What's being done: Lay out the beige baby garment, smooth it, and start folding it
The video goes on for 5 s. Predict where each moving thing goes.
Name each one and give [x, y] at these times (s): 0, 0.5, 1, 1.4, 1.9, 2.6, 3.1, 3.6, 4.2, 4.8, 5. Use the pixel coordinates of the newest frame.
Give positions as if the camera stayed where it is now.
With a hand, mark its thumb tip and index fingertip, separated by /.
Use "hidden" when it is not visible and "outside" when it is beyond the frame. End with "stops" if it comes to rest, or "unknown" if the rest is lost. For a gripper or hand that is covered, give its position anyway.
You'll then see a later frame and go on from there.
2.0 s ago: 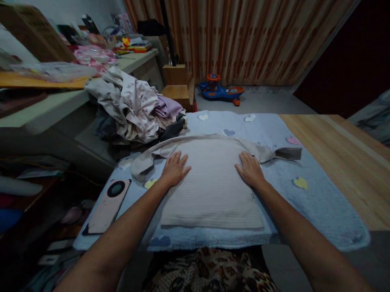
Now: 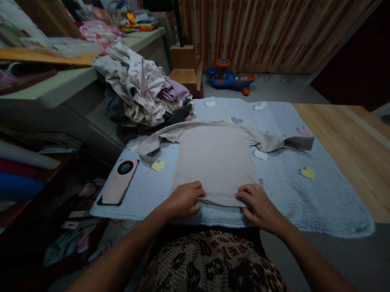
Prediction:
left hand: [197, 202]/[205, 199] [201, 196]/[204, 198] [204, 206]/[206, 197] [200, 196]/[202, 197] [192, 198]/[199, 196] [193, 193]/[195, 198] [188, 202]/[196, 202] [200, 198]/[205, 197] [208, 205]/[214, 206] [227, 206]/[230, 205] [230, 201]/[232, 201]
right hand: [245, 207]/[237, 200] [244, 199]/[247, 207] [237, 197]/[235, 189] [240, 205]/[239, 195] [253, 203]/[243, 198] [257, 203]/[249, 200] [259, 207]/[250, 204] [250, 201]/[249, 200] [232, 195]/[226, 185] [236, 175]/[235, 176] [236, 174]/[237, 175]

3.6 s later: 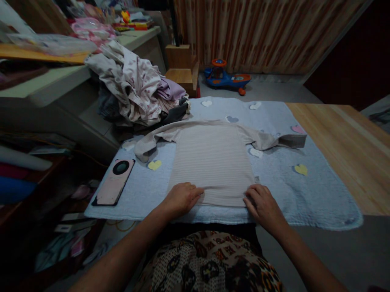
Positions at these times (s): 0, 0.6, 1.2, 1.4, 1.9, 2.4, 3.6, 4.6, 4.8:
left hand: [197, 197]/[202, 195] [205, 203]/[211, 204] [223, 203]/[227, 202] [227, 198]/[228, 199] [231, 202]/[228, 199] [232, 203]/[239, 193] [199, 193]/[203, 176] [196, 181]/[195, 165] [190, 174]/[189, 162]
right hand: [246, 197]/[245, 197] [228, 192]/[222, 183] [233, 173]/[232, 174] [233, 172]/[233, 173] [232, 172]/[233, 173] [239, 174]/[238, 175] [214, 190]/[209, 174] [222, 169]/[223, 155] [226, 165]/[226, 153]

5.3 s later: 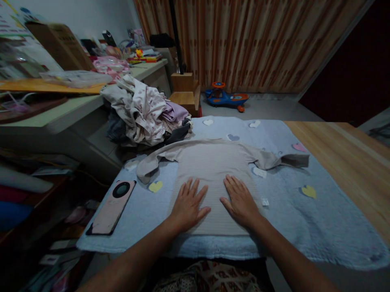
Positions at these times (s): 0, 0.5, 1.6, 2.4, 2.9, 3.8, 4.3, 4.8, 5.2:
left hand: [207, 207]/[207, 187] [212, 194]/[211, 180] [212, 179]/[211, 167] [202, 171]/[201, 162] [204, 173]/[202, 162] [204, 174]/[202, 162] [204, 174]/[202, 163] [210, 159]/[208, 151] [207, 152]/[202, 144]
right hand: [223, 198]/[224, 180] [221, 191]/[217, 175] [220, 175]/[222, 164] [226, 194]/[228, 179] [225, 185]/[227, 172] [207, 164]/[205, 159] [216, 159]/[220, 151] [216, 160]/[216, 152] [215, 160]/[219, 151]

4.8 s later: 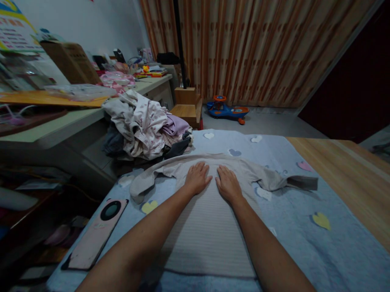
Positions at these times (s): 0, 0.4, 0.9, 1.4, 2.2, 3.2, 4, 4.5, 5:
left hand: [211, 176]/[209, 167] [208, 168]/[202, 159] stops
right hand: [217, 178]/[217, 169] [216, 177]/[220, 167] [212, 177]/[215, 166] [221, 166]/[227, 157] [235, 173]/[238, 165] [264, 172]/[261, 169] [278, 182]/[277, 176] [290, 172]/[289, 169] [245, 171]/[244, 167]

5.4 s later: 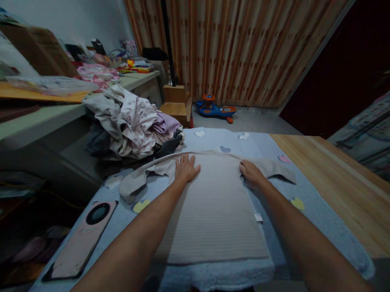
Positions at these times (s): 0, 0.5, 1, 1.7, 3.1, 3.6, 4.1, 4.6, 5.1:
right hand: [241, 166]/[240, 164] [252, 166]/[251, 167] [256, 161]/[256, 155] [266, 163]/[270, 162] [230, 167]/[238, 160] [229, 163]/[235, 157] [206, 168]/[209, 158] stops

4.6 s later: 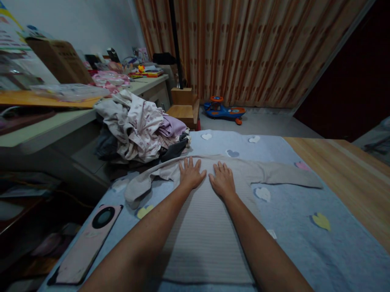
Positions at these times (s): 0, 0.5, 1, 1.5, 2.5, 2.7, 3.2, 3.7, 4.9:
left hand: [205, 171]/[199, 161] [205, 167]/[205, 160] [196, 169]/[194, 161] [192, 183]/[190, 172] [191, 211]/[190, 193] [191, 211]/[190, 193] [190, 211]/[190, 194] [188, 214]/[187, 196] [189, 229]/[197, 218]
right hand: [210, 175]/[214, 165] [210, 175]/[214, 165] [211, 175]/[214, 165] [211, 174]/[214, 165] [210, 181]/[212, 172] [205, 194]/[206, 181] [226, 191]/[230, 180] [223, 204]/[226, 190] [230, 227]/[227, 211]

